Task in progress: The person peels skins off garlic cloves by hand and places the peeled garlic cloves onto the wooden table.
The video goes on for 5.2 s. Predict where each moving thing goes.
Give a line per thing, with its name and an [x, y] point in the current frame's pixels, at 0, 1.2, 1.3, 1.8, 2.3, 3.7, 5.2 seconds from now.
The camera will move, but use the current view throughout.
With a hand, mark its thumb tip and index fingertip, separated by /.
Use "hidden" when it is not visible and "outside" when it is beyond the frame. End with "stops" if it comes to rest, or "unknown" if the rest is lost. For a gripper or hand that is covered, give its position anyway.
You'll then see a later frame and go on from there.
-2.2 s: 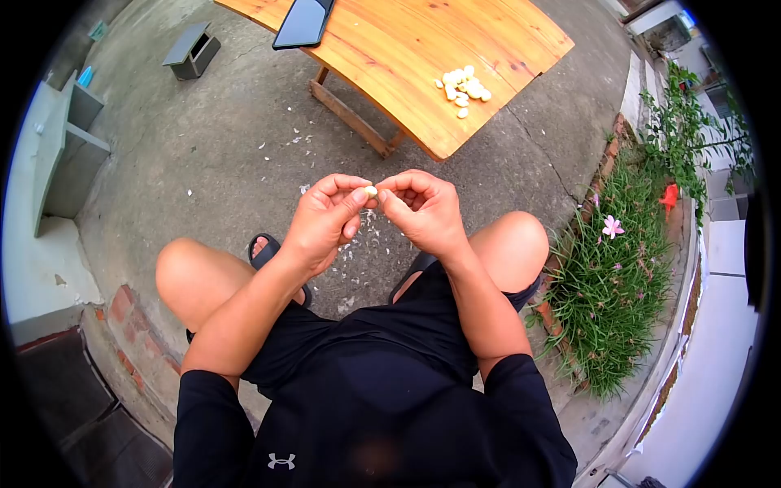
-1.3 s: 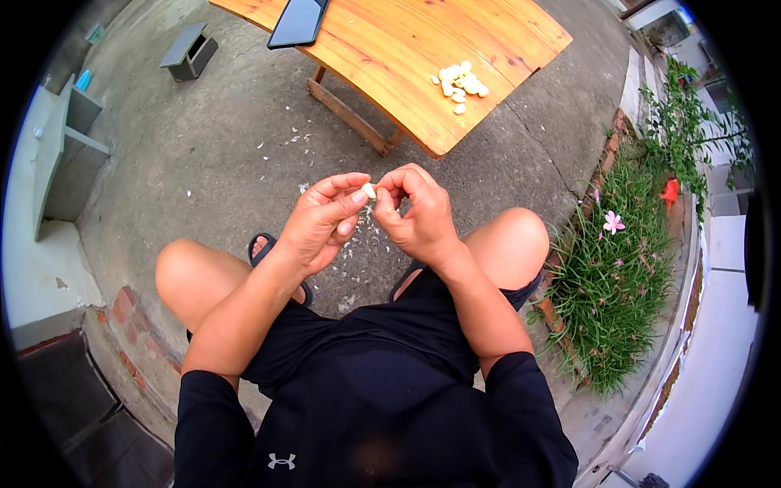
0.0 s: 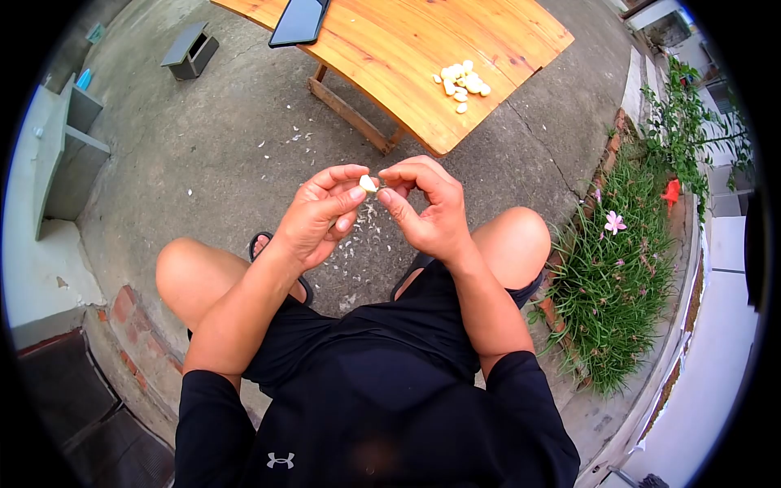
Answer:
plump garlic clove: [367, 184] [376, 194] [384, 191] [460, 97] [458, 96] [467, 100] [467, 100]
left hand: [358, 191]/[364, 171] [362, 185]/[371, 196] [356, 178]/[370, 191] [348, 187]/[360, 180] [327, 171]/[365, 160] [357, 180]/[366, 171] [360, 181]/[370, 178]
right hand: [385, 187]/[390, 186] [376, 200]/[375, 183] [385, 192]/[386, 179] [462, 106]/[470, 101] [462, 105]/[470, 97] [380, 183]/[378, 180] [369, 194]/[371, 186]

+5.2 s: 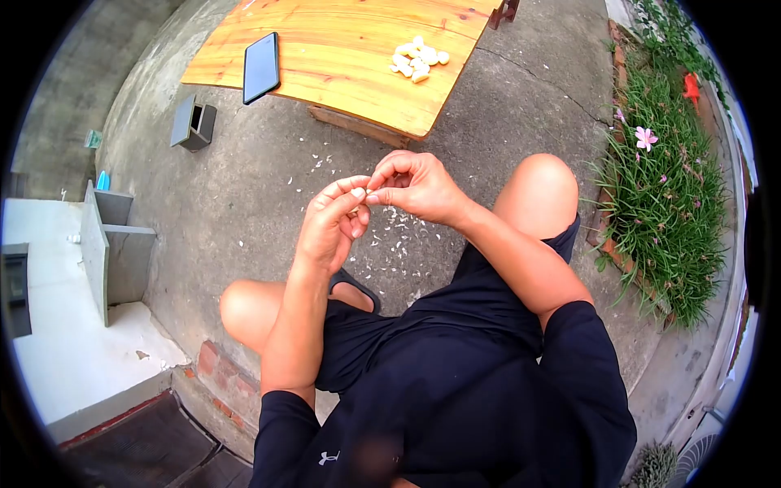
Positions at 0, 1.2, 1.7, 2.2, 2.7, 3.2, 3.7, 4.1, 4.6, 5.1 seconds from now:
left hand: [357, 190]/[367, 183] [367, 202]/[368, 204] [362, 193]/[367, 188] stops
right hand: [373, 197]/[371, 190] [384, 209]/[383, 201] [380, 195]/[383, 189] [381, 201]/[385, 193] [384, 190]/[388, 183] [384, 184]/[374, 175] [375, 197]/[370, 190] [376, 195]/[373, 188] stops

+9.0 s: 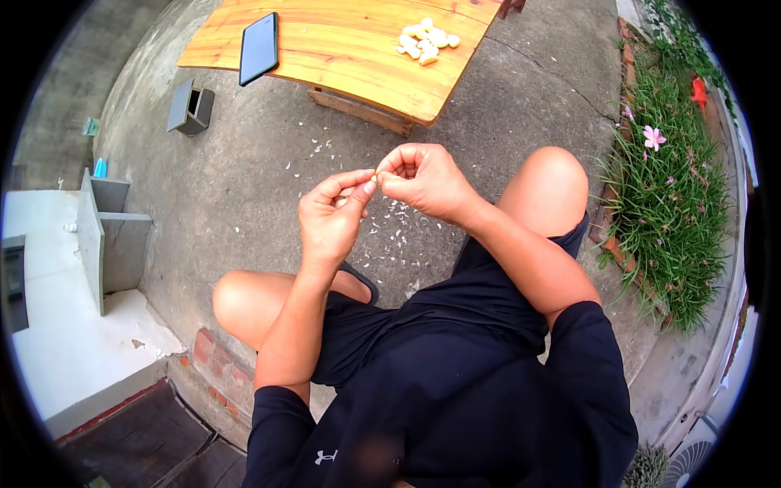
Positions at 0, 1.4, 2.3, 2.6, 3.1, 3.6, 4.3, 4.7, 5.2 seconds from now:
handful of unpeeled garlic cloves: hidden hidden hidden [348, 195] [346, 197] [345, 200] [351, 208] [354, 212] [359, 216]
left hand: [372, 186]/[368, 172] [360, 182]/[362, 171] [369, 188]/[370, 177] [370, 187]/[369, 177] [366, 185]/[370, 177] [374, 184]/[371, 171] [361, 177]/[369, 185] [352, 173]/[367, 187] [356, 177]/[368, 195]
right hand: [377, 181]/[379, 179] [384, 180]/[379, 172] [385, 192]/[392, 189] [385, 194]/[393, 193] [381, 189]/[388, 188] [385, 186]/[392, 185] [384, 188]/[390, 186] [394, 184]/[400, 182] [375, 187]/[373, 184]

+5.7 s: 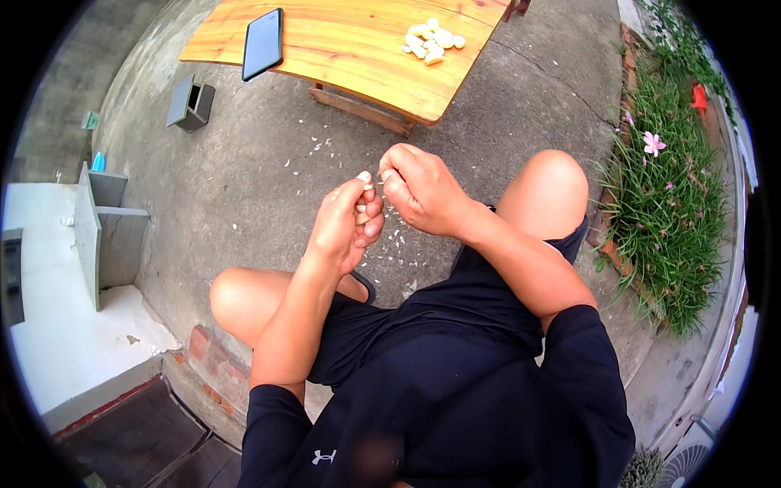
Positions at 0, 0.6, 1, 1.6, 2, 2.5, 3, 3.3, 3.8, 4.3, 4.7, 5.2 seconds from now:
small garlic clove: [369, 185] hidden hidden hidden hidden hidden hidden [398, 59] [356, 66] [356, 66] [356, 66] [346, 91]
handful of unpeeled garlic cloves: [362, 217] [319, 195] [285, 181] [186, 229] [189, 240] [193, 260] [230, 242] [219, 188] [286, 173] [305, 164] [292, 177] [316, 171]
left hand: [362, 175]/[370, 195] [298, 153]/[320, 170] [273, 149]/[283, 140] [164, 217]/[180, 216] [167, 232]/[186, 211] [173, 240]/[198, 254] [198, 199]/[228, 214] [188, 130]/[230, 145] [267, 133]/[295, 141] [284, 128]/[317, 116] [286, 142]/[300, 120] [279, 144]/[324, 118]
right hand: [384, 171]/[390, 171] [413, 161]/[397, 147] [412, 150]/[401, 139] [370, 145]/[376, 142] [362, 137]/[364, 135] [329, 186]/[335, 185] [312, 129]/[312, 136] [394, 59]/[396, 68] [405, 34]/[410, 54] [387, 90]/[365, 74] [385, 92]/[362, 70] [374, 111]/[351, 94]

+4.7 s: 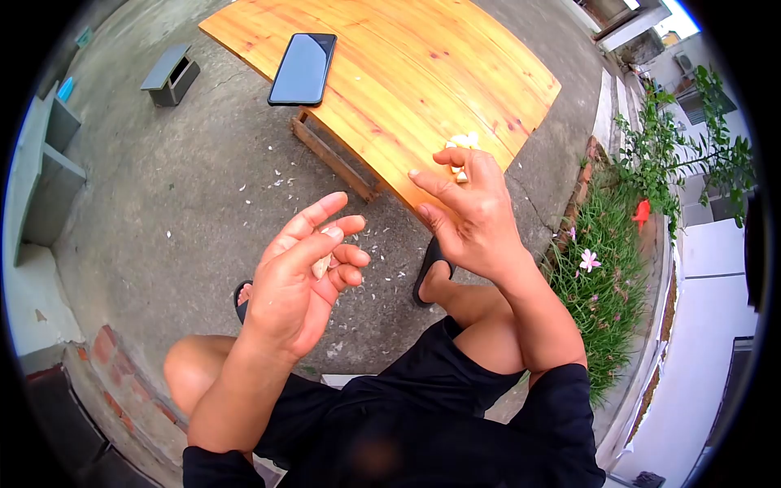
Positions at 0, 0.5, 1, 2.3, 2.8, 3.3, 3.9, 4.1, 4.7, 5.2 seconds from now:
small garlic clove: [412, 173] [416, 208] [401, 258] [412, 285] [408, 267] [412, 282] [408, 296] [405, 288] [398, 288] [395, 287]
handful of unpeeled garlic cloves: [321, 265] [351, 269] hidden hidden hidden hidden hidden hidden hidden hidden
left hand: [333, 231]/[339, 200] [325, 229]/[366, 211] [382, 267]/[397, 242] [379, 290]/[406, 279] [398, 275]/[403, 260] [396, 284]/[408, 273] [387, 296]/[406, 289] [390, 293]/[402, 282] [391, 293]/[396, 275] [384, 287]/[397, 269]
right hand: [431, 209]/[425, 181] [427, 234]/[420, 213] [408, 269]/[401, 261] [414, 292]/[420, 292] [418, 273]/[414, 275] [421, 286]/[412, 283] [408, 302]/[410, 296] [409, 291]/[409, 289] stops

